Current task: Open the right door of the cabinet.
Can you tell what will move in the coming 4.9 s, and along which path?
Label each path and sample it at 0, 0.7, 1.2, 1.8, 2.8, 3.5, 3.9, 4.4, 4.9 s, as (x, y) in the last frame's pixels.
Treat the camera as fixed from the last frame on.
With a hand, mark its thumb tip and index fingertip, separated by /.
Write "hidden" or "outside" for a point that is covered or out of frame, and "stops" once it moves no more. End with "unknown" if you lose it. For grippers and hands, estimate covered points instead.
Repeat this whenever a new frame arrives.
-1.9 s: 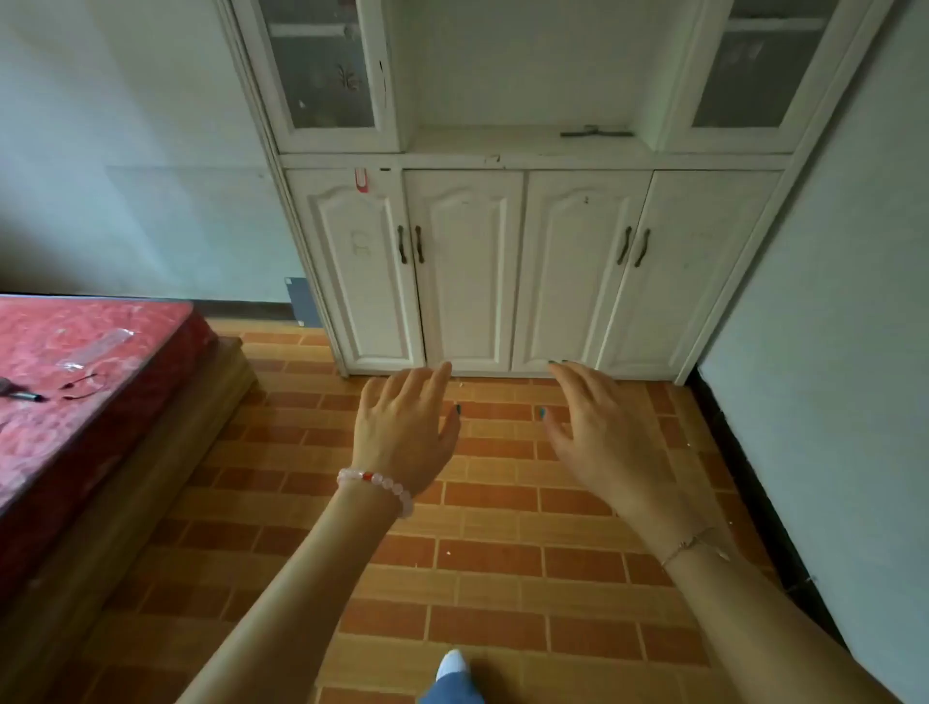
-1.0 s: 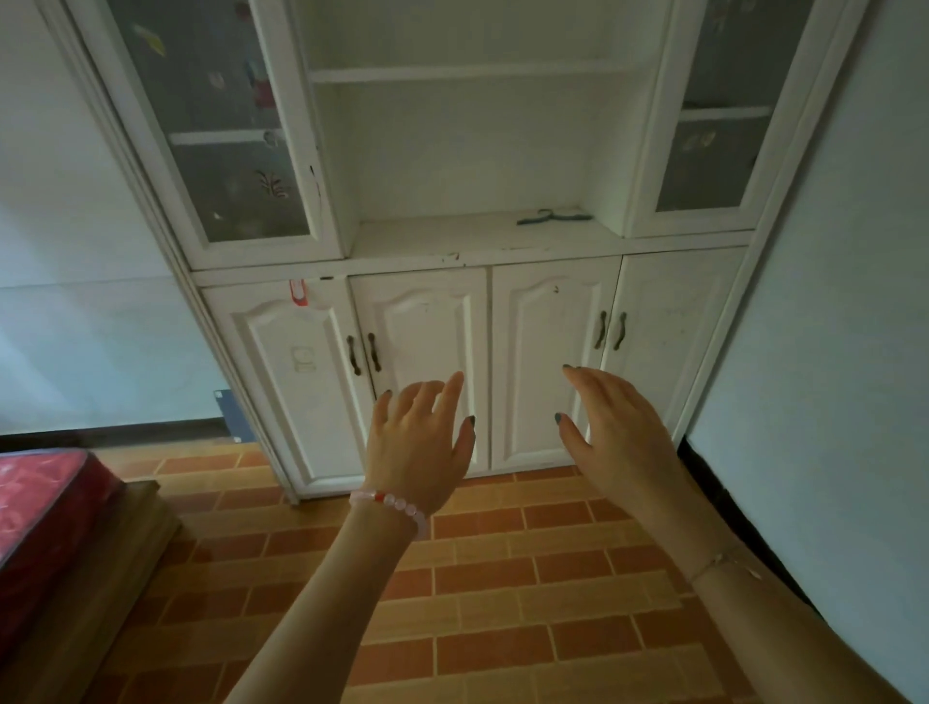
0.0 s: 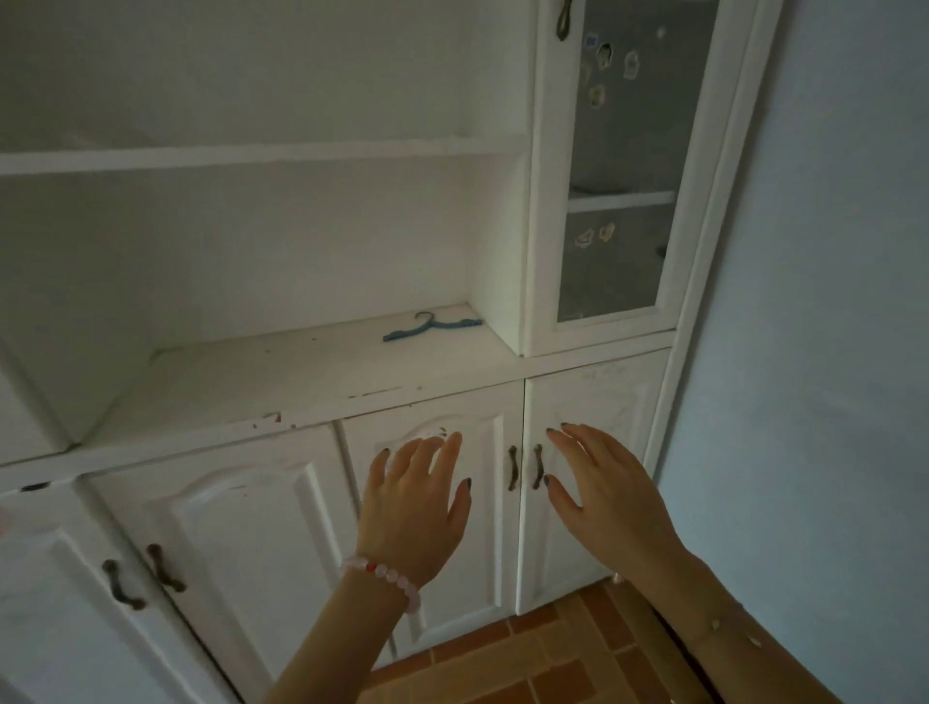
white glass-panel cabinet door with small stickers: (631, 138) (631, 138) (631, 138) (634, 41) (719, 38) outside outside (898, 8) (918, 35)
left hand: (464, 483)/(451, 441) (496, 260)/(492, 247) (519, 220)/(513, 209) (527, 210)/(518, 200) (572, 227)/(562, 216) (578, 272)/(563, 282) (627, 284)/(617, 277) (674, 284)/(655, 274) (722, 289)/(700, 276)
right hand: (547, 479)/(554, 440) (546, 267)/(548, 249) (565, 99)/(554, 65) (600, 21)/outside outside (769, 7)/outside (785, 42)/(774, 25) (917, 112)/outside outside

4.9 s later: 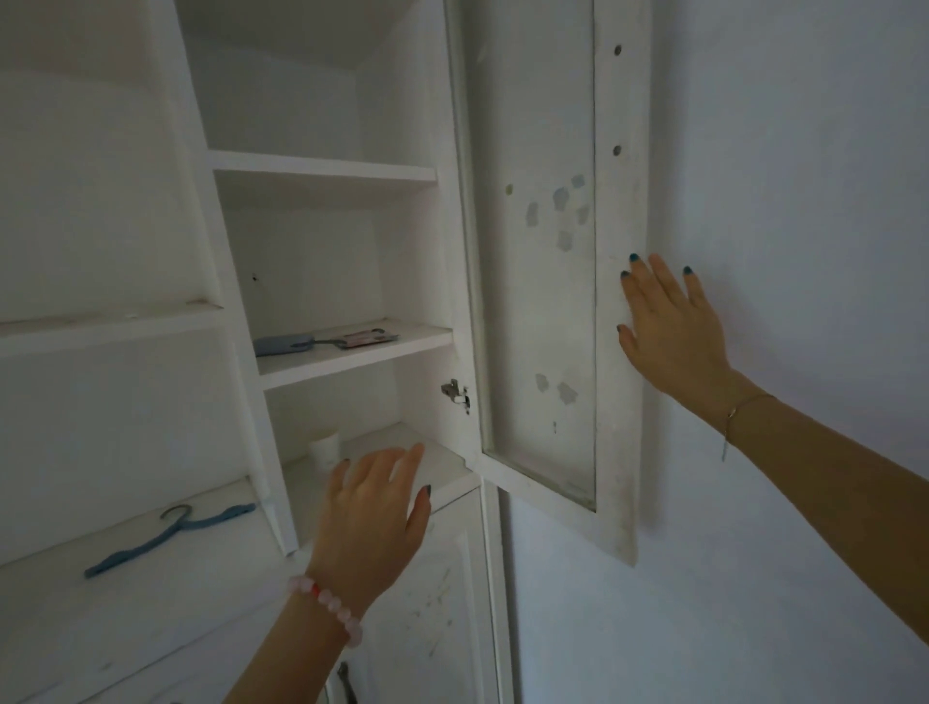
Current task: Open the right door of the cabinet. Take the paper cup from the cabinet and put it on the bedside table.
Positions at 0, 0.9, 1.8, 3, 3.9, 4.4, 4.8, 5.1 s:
white glass-panel cabinet door with small stickers: (544, 218) (534, 287) (534, 287) (534, 287) (534, 287) (534, 287) hidden hidden
white paper cup: (325, 450) (325, 450) (325, 450) (356, 437) (346, 496) (313, 556) (304, 635) outside
left hand: (422, 489)/(411, 464) (330, 490)/(323, 465) (358, 471)/(354, 460) (350, 457)/(336, 441) (311, 499)/(322, 495) (260, 569)/(283, 554) (246, 665)/(261, 640) outside
right hand: (627, 324)/(635, 277) (397, 459)/(399, 425) (369, 464)/(368, 440) (348, 456)/(356, 442) (344, 520)/(349, 495) (311, 588)/(317, 545) (302, 669)/(294, 616) outside

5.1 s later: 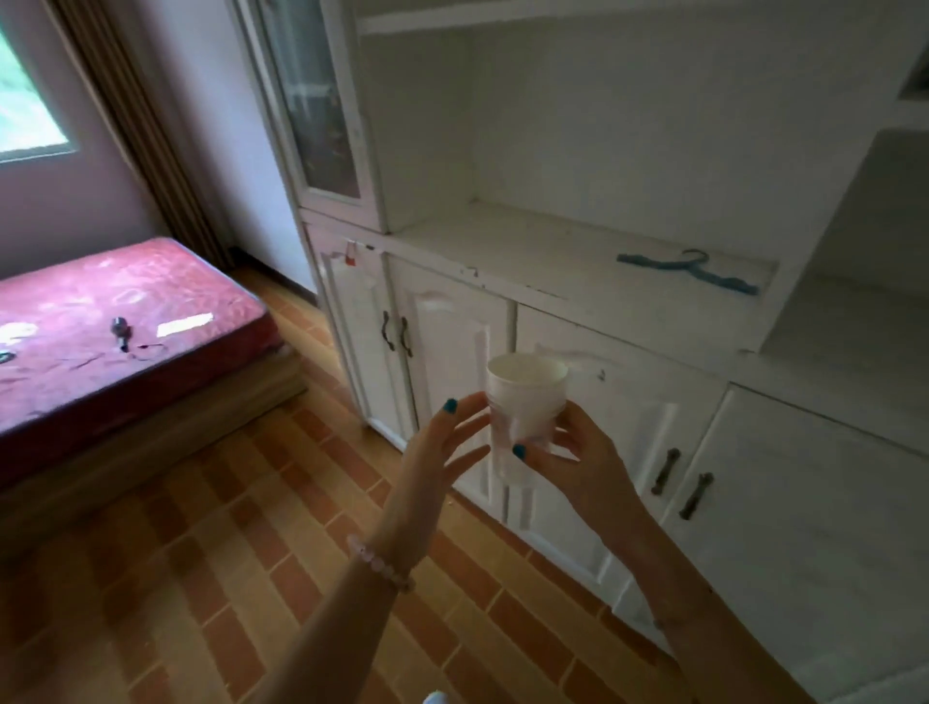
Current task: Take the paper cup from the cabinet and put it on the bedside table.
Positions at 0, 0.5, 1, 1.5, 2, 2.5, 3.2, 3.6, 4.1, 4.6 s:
white paper cup: (524, 414) (138, 461) outside outside outside outside outside outside outside outside
left hand: (462, 398)/(498, 395) (14, 487)/(95, 457) outside outside outside outside outside outside outside outside
right hand: (513, 446)/(531, 401) (147, 493)/(183, 438) outside outside outside outside outside outside outside outside

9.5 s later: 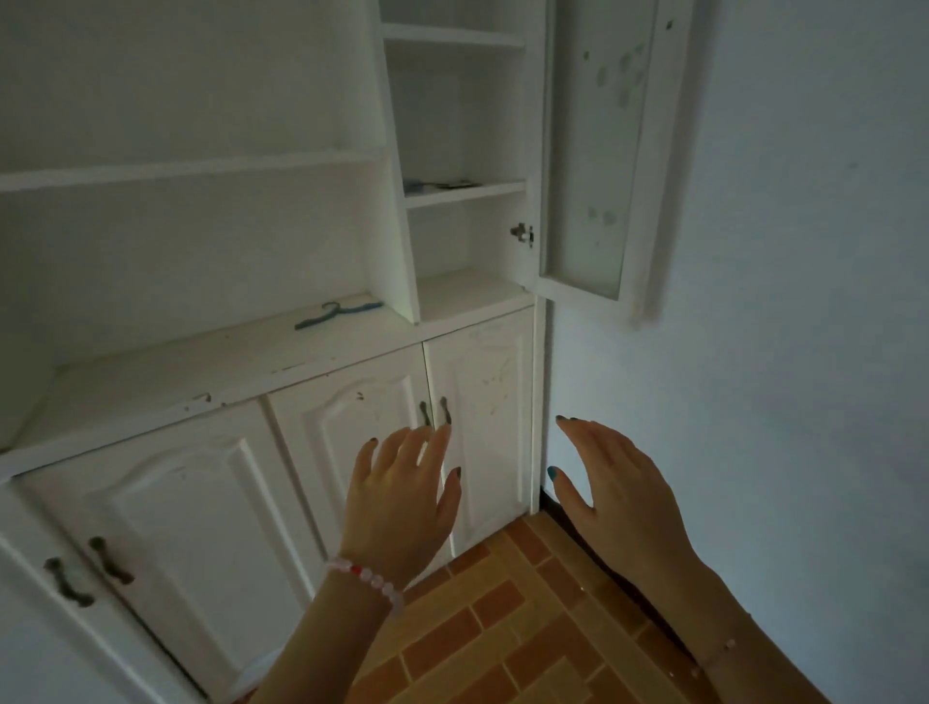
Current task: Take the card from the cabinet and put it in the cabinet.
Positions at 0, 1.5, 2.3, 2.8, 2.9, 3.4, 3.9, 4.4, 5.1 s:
pink and blue patterned card packet: (456, 184) (456, 184) (458, 179) (466, 185) (470, 186) (479, 232) (475, 273) (441, 287) (343, 330)
left hand: (455, 471)/(442, 442) (443, 228)/(438, 224) (463, 234)/(457, 229) (472, 235)/(466, 232) (472, 234)/(467, 231) (465, 223)/(472, 222) (469, 268)/(470, 262) (432, 285)/(432, 280) (334, 332)/(331, 330)
right hand: (547, 467)/(559, 427) (467, 211)/(467, 197) (469, 181)/(465, 181) (488, 191)/(480, 182) (491, 192)/(485, 184) (498, 233)/(498, 226) (496, 278)/(494, 272) (486, 286)/(480, 274) (414, 305)/(404, 289)

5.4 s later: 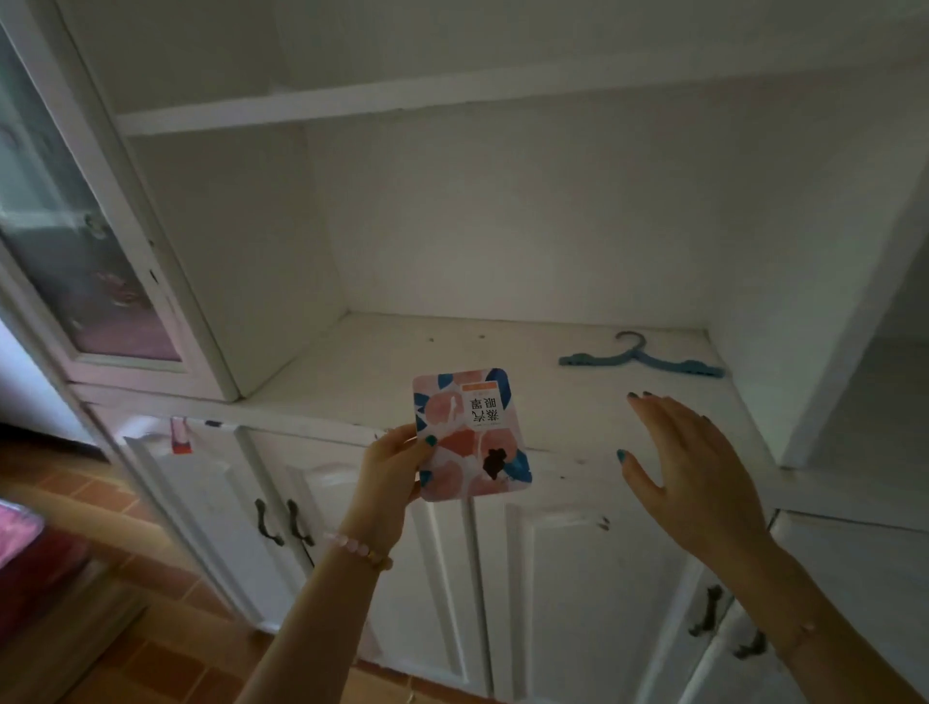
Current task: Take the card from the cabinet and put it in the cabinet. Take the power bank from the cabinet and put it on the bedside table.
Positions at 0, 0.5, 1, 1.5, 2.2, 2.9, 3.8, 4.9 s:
pink and blue patterned card packet: (470, 433) (448, 363) (512, 333) stops
left hand: (433, 441)/(449, 432) (423, 366)/(434, 362) (490, 328)/(489, 324) (483, 324)/(477, 315) (476, 351)/(480, 330) (672, 430)/(675, 381) outside outside/(872, 255)
right hand: (623, 451)/(635, 401) (519, 406)/(540, 379) (563, 348)/(582, 328) (563, 347)/(584, 328) (562, 383)/(589, 349) (831, 473)/(876, 420) outside outside

